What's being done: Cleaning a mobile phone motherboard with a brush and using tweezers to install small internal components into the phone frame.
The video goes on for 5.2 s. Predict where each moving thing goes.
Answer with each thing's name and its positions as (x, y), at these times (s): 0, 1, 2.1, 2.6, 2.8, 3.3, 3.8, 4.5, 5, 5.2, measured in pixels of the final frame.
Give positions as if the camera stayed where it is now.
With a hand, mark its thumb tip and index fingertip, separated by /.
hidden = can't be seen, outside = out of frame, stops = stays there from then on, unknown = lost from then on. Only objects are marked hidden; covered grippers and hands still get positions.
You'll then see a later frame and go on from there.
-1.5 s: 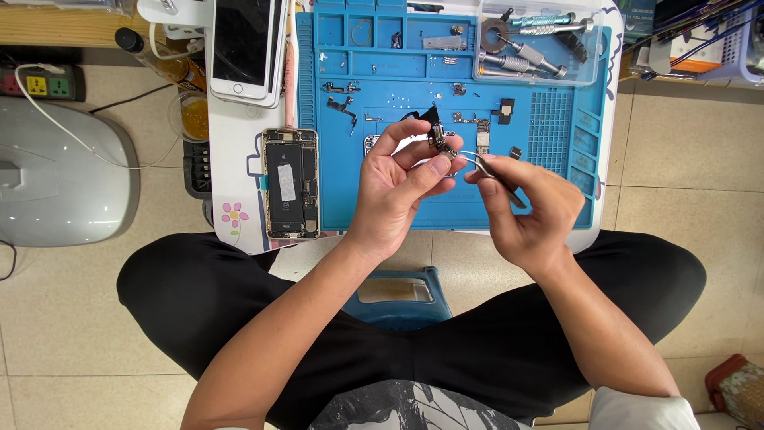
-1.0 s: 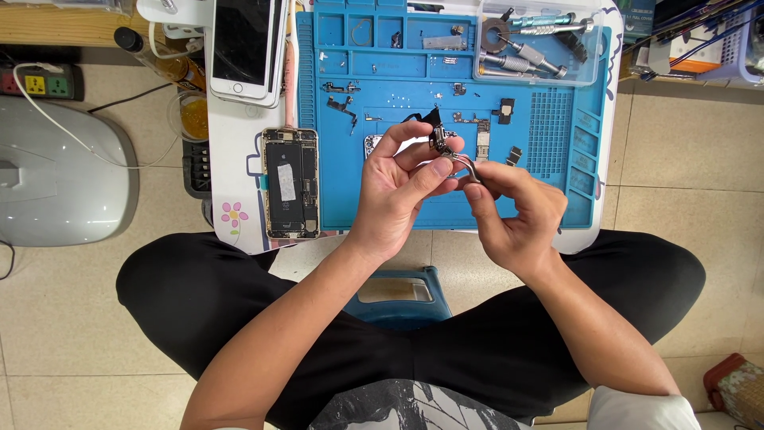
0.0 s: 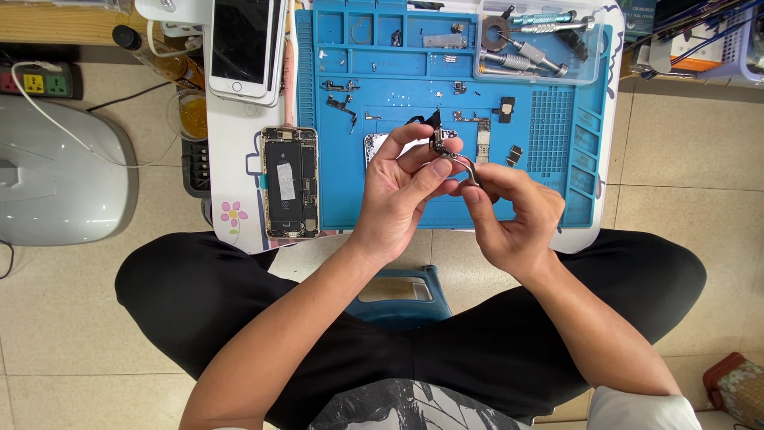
curved metal tweezers: (477, 183) (476, 184) (463, 118) (408, 83) (407, 81) (451, 100) (479, 158) (506, 168) (495, 185) (492, 187)
black charging port flex cable: (434, 131) (435, 133) (351, 73) (309, 54) (309, 50) (359, 70) (443, 115) (442, 120) (463, 137) (461, 140)
left hand: (443, 163)/(431, 131) (443, 164)/(432, 130) (377, 112)/(330, 53) (337, 90)/(331, 66) (337, 84)/(335, 60) (374, 103)/(355, 104) (462, 163)/(458, 135) (456, 158)/(451, 146) (461, 177)/(464, 161) (460, 180)/(463, 164)
right hand: (465, 180)/(463, 167) (462, 180)/(461, 167) (461, 125)/(456, 112) (401, 85)/(402, 77) (401, 82)/(402, 75) (431, 95)/(428, 88) (474, 159)/(467, 154) (487, 162)/(482, 157) (486, 172)/(467, 167) (485, 181)/(470, 173)

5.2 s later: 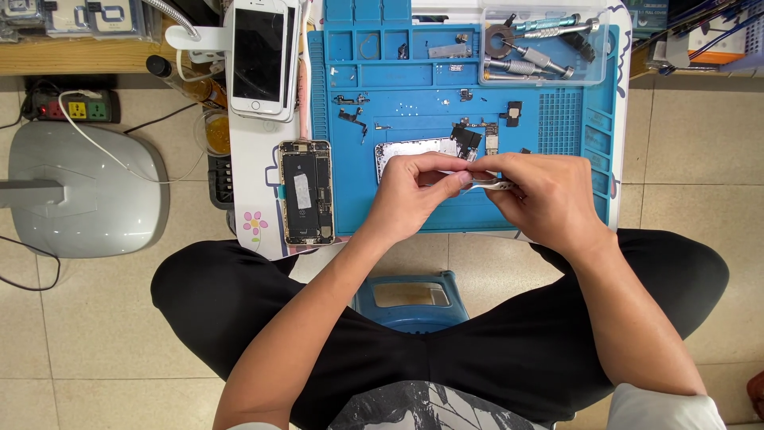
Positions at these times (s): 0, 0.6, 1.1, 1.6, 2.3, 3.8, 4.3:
curved metal tweezers: (497, 184) (500, 183) (515, 163) (505, 157) (499, 165) (513, 164) (508, 167)
black charging port flex cable: (466, 140) (467, 138) (456, 124) (441, 135) (442, 138) (456, 149) (456, 150)
left hand: (466, 179)/(469, 163) (469, 176)/(472, 162) (464, 162)/(466, 144) (454, 164)/(422, 166) (460, 166)/(420, 163) (466, 176)/(448, 128) (465, 176)/(448, 136)
right hand: (490, 178)/(474, 171) (479, 177)/(479, 168) (495, 157)/(486, 156) (477, 159)/(473, 159) (472, 161)/(471, 161) (479, 175)/(480, 173) (476, 181)/(473, 178)

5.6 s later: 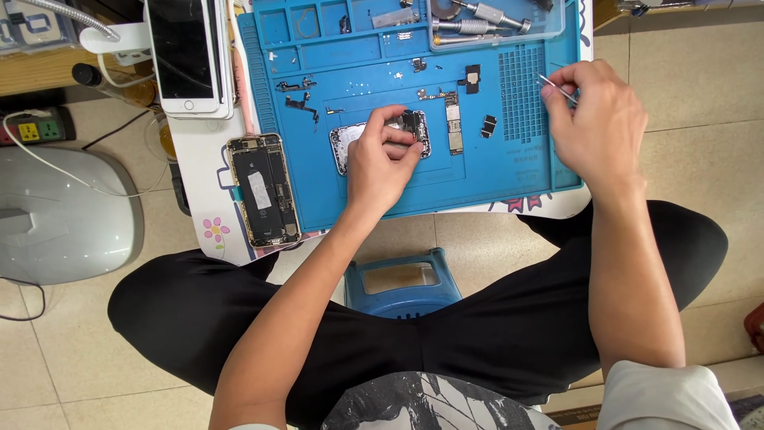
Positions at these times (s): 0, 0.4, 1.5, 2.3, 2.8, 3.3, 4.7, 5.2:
curved metal tweezers: (565, 94) (540, 109) (543, 141) stops
left hand: (417, 150)/(404, 110) (419, 148)/(405, 111) (421, 147)/(409, 121) (414, 145)/(407, 112) (414, 144)/(418, 134) (419, 144)/(418, 141) (420, 152)/(418, 132) (420, 153)/(418, 133)
right hand: (556, 91)/(560, 86) (546, 114)/(552, 117) (439, 140)/(440, 142) (444, 138)/(445, 150) (447, 137)/(445, 148) (446, 138)/(445, 152) (442, 153)/(440, 142) (443, 154)/(440, 143)

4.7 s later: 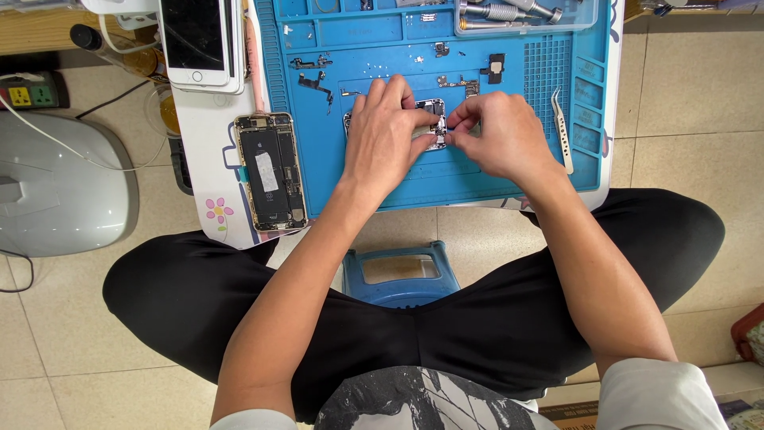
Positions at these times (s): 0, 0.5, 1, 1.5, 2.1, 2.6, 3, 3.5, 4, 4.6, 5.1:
left hand: (433, 136)/(432, 116) (433, 138)/(432, 116) (431, 141)/(432, 116) (432, 141)/(434, 116) (435, 139)/(433, 114) (435, 135)/(430, 115) (428, 124)/(433, 117) stops
right hand: (455, 140)/(454, 128) (456, 140)/(454, 129) (455, 138)/(453, 128) (456, 140)/(453, 129) (456, 135)/(452, 130) (446, 144)/(453, 131) (445, 138)/(455, 130) (449, 138)/(454, 134) (450, 131)/(456, 135) (454, 125)/(456, 136) (455, 118)/(458, 130)

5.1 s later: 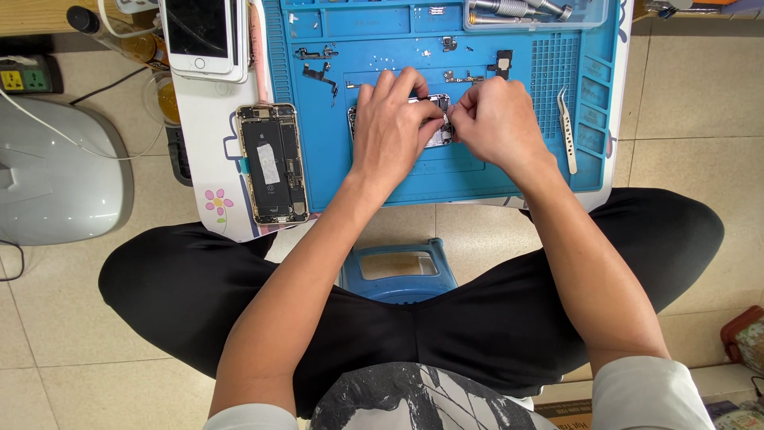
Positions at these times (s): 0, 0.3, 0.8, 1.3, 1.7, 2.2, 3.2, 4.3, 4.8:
left hand: (438, 117)/(437, 114) (433, 125)/(434, 122) (431, 129)/(431, 124) (427, 130)/(432, 126) (425, 130)/(427, 120) (424, 131)/(424, 106) (426, 138)/(431, 120) (430, 137)/(433, 116) (430, 123)/(425, 116)
right hand: (460, 111)/(462, 124) (456, 117)/(459, 105) (455, 118)/(450, 110) (452, 121)/(448, 114) (454, 117)/(453, 102) (453, 117)/(446, 102) (452, 117)/(444, 100) (566, 62)/(561, 55) outside

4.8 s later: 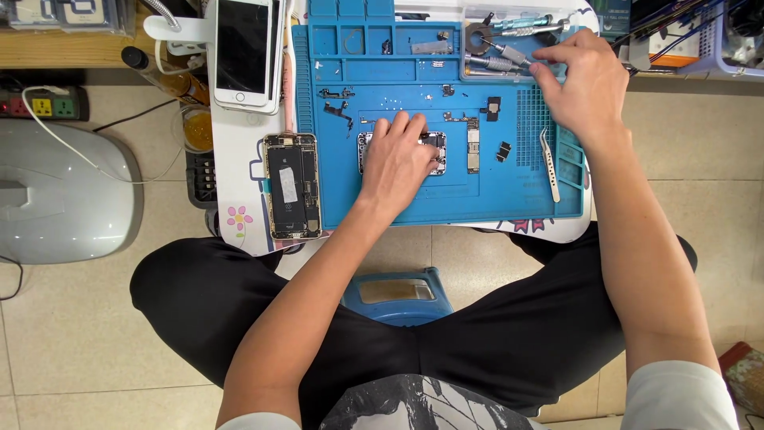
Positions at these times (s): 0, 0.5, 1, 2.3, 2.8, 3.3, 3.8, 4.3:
curved metal tweezers: (549, 165) (551, 161) (543, 158) (408, 217) (406, 216) (450, 195) (493, 177) (502, 174)
small silver metal bracket: hidden hidden hidden (389, 192) (405, 187) (422, 181) (440, 176) (446, 177)
left hand: (437, 159)/(432, 153) (440, 162)/(434, 154) (440, 152)/(430, 159) (389, 156)/(391, 150) (396, 162)/(392, 160) (401, 164)/(405, 161) (434, 169)/(436, 175) (441, 162)/(436, 174)
right hand: (541, 64)/(542, 56) (549, 167)/(565, 165) (540, 173)/(547, 163) (392, 215)/(391, 207) (392, 212)/(390, 207) (421, 195)/(422, 187) (460, 177)/(465, 170) (469, 173)/(469, 172)

